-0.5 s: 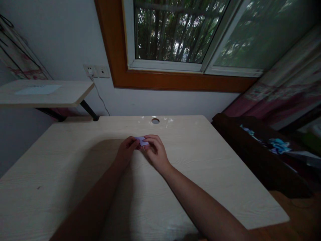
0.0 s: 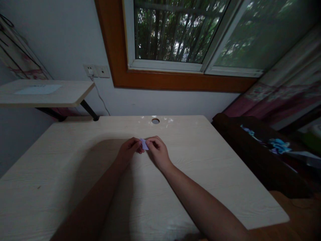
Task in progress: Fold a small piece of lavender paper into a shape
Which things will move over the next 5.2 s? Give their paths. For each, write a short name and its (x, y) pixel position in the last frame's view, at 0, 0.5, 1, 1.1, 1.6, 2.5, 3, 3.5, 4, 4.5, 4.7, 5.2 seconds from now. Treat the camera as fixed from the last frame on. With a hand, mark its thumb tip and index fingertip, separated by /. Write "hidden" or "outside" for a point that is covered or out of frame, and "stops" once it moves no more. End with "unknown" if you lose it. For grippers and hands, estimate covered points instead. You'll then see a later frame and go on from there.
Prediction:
small lavender folded paper: (144, 145) (145, 147) (145, 149) (145, 149) (145, 148) (141, 140) (145, 137) (142, 141) (142, 142) (142, 144) (140, 145) (142, 142)
left hand: (141, 142)/(142, 145) (141, 142)/(143, 141) (142, 144)/(143, 143) (142, 144)/(142, 144) (141, 143)/(141, 143) (135, 137)/(135, 136) (139, 139)/(138, 141) (138, 139)/(140, 144) (138, 139)/(138, 145) (139, 139)/(138, 145) (139, 139)/(138, 145) (142, 143)/(141, 145)

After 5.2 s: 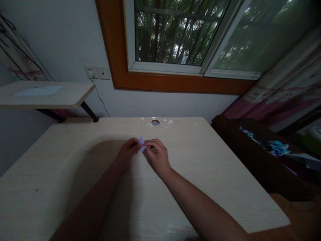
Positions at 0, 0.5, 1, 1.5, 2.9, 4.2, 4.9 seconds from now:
left hand: (142, 145)/(141, 147) (139, 142)/(137, 138) (136, 141)/(137, 137) (142, 146)/(141, 144) (143, 146)/(139, 141) (144, 148)/(143, 146) (144, 148)/(143, 145)

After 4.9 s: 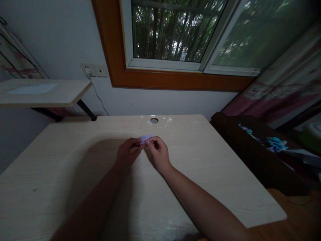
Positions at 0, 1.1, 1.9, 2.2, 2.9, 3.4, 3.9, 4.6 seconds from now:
left hand: (143, 147)/(141, 143) (141, 146)/(140, 143) (142, 146)/(139, 143) (142, 146)/(138, 141) (142, 146)/(137, 140) (143, 146)/(138, 139) stops

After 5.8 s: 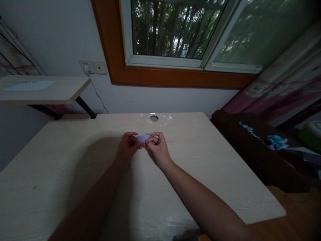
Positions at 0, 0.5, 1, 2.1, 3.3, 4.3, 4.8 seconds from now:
left hand: (141, 143)/(137, 135) (142, 143)/(138, 134) (141, 143)/(136, 134) (142, 143)/(140, 146) (142, 143)/(139, 146) (142, 142)/(139, 145) (138, 140)/(137, 141)

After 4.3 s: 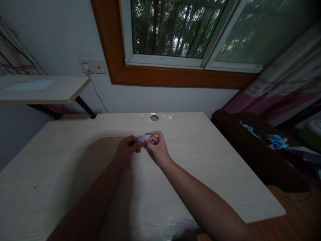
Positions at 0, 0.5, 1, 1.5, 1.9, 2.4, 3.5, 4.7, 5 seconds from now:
right hand: (145, 142)/(152, 135) (150, 139)/(157, 133) (145, 142)/(151, 134) (147, 139)/(152, 135) (145, 141)/(152, 134) (147, 140)/(153, 134) (150, 136)/(158, 132) (147, 139)/(153, 133) (147, 140)/(153, 133)

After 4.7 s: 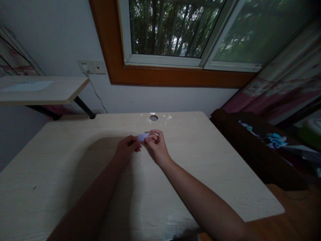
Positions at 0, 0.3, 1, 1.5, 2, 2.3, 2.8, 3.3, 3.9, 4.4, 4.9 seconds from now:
left hand: (141, 141)/(139, 144) (142, 142)/(139, 145) (142, 142)/(139, 146) (142, 143)/(140, 145) (137, 138)/(137, 139) (140, 140)/(138, 139) (141, 143)/(138, 137) (137, 139)/(135, 134) (136, 138)/(136, 134) (137, 142)/(139, 138) (137, 141)/(140, 139)
right hand: (147, 139)/(152, 132) (146, 140)/(152, 133) (145, 140)/(151, 132) (148, 137)/(154, 132) (145, 139)/(151, 132) (142, 143)/(147, 134) (145, 140)/(152, 133) (145, 139)/(148, 136) (142, 144)/(140, 142) stops

